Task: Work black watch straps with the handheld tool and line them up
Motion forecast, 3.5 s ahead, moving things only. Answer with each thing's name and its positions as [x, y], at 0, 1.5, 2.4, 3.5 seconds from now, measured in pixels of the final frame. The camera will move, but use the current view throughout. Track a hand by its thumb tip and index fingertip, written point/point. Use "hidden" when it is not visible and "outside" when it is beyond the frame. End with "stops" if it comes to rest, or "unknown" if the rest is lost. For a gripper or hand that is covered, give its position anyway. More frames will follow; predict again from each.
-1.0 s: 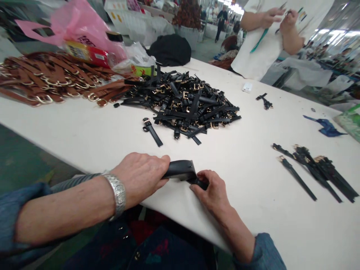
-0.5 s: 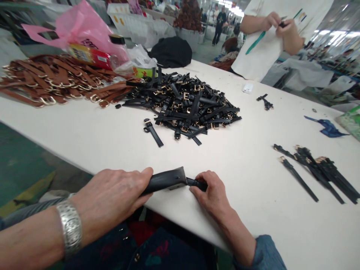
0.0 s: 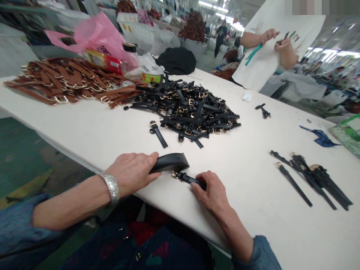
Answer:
black handheld electric trimmer: hidden [163, 181] [174, 175] [157, 180]
black strap with gold buckle: [191, 180] [195, 190] [195, 190] [190, 188]
right hand: [196, 186]/[196, 183] [193, 194]/[191, 191] [194, 193]/[197, 192] [191, 193]/[187, 188]

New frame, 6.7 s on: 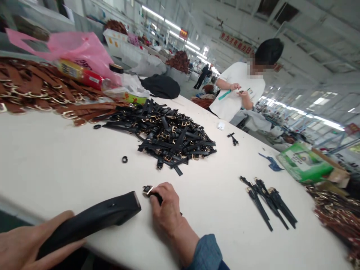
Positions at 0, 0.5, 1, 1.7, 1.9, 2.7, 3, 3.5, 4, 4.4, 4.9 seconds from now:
black handheld electric trimmer: hidden hidden [122, 204] [126, 200] [135, 196] [140, 190] [122, 204] [131, 189] [135, 186] [117, 196] [118, 197]
black strap with gold buckle: [159, 198] [162, 199] [164, 205] [164, 206] [166, 207] [164, 205] [166, 206] [162, 206] [160, 204] [160, 204] [154, 203]
right hand: [152, 199]/[146, 195] [147, 200]/[140, 190] [153, 208]/[149, 202] [158, 211]/[158, 200] [159, 212]/[163, 191] [161, 211]/[167, 192] [159, 212]/[165, 196] [160, 212]/[165, 200] [160, 211]/[162, 197] [155, 205]/[153, 201] [159, 203]/[154, 207]

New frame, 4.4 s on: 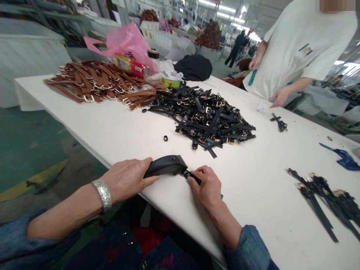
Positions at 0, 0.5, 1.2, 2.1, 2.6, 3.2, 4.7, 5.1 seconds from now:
black handheld electric trimmer: [162, 166] [163, 167] [163, 167] [164, 173] [163, 172] [178, 171] [179, 166] [162, 158]
black strap with gold buckle: [196, 179] [192, 177] [191, 181] [191, 180] [197, 187] [199, 187] [199, 185] [194, 180]
left hand: [155, 176]/[146, 171] [156, 177]/[149, 173] [156, 178]/[148, 174] [157, 183]/[150, 179] [155, 183]/[149, 180] [172, 180]/[168, 174] [173, 174]/[165, 167] [159, 166]/[150, 160]
right hand: [191, 179]/[189, 176] [194, 178]/[190, 181] [192, 178]/[188, 180] [196, 177]/[194, 180] [194, 188]/[194, 184] [195, 190]/[203, 177] [194, 189]/[199, 185] [195, 188]/[194, 183]

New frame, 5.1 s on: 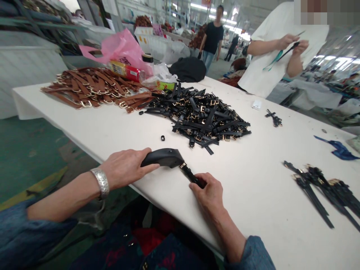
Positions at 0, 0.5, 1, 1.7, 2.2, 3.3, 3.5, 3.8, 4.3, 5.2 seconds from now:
black handheld electric trimmer: [160, 157] [175, 157] [153, 181] [149, 186] [152, 187] [167, 178] [157, 179] [155, 184] [151, 175] [168, 190]
black strap with gold buckle: [192, 177] [195, 177] [192, 189] [191, 188] [189, 186] [195, 187] [194, 189] [195, 188] [191, 188] [199, 190]
left hand: [157, 164]/[148, 160] [170, 163]/[161, 159] [147, 190]/[140, 185] [143, 195]/[137, 189] [144, 197]/[141, 188] [160, 186]/[154, 180] [150, 187]/[144, 183] [147, 191]/[140, 190] [143, 185]/[137, 180] [159, 196]/[154, 194]
right hand: [194, 185]/[192, 180] [196, 183]/[194, 180] [193, 191]/[190, 193] [190, 186]/[188, 188] [188, 189]/[184, 190] [194, 177]/[192, 179] [194, 192]/[190, 188] [194, 193]/[190, 188] [196, 194]/[194, 186] [198, 194]/[193, 190]

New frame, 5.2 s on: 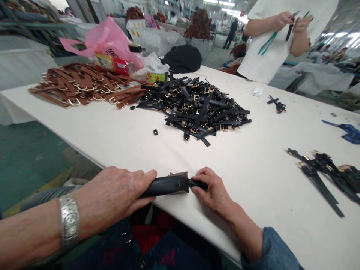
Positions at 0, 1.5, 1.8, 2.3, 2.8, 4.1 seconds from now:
black handheld electric trimmer: [161, 185] [165, 176] [163, 178] [162, 174] hidden [145, 170]
black strap with gold buckle: [196, 184] [198, 183] [197, 183] [196, 182] [196, 182] [185, 183]
left hand: [151, 192]/[146, 191] [153, 184]/[149, 180] [154, 182]/[152, 179] [152, 181]/[153, 175] unknown

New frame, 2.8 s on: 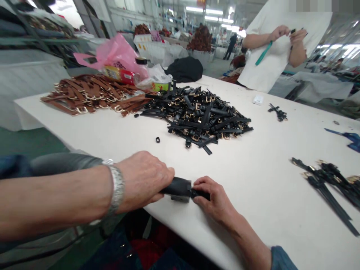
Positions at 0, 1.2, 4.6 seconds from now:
black strap with gold buckle: [199, 194] [187, 194] [321, 191]
right hand: [198, 201]/[189, 197] [195, 201]/[192, 196] [196, 184]/[200, 180]

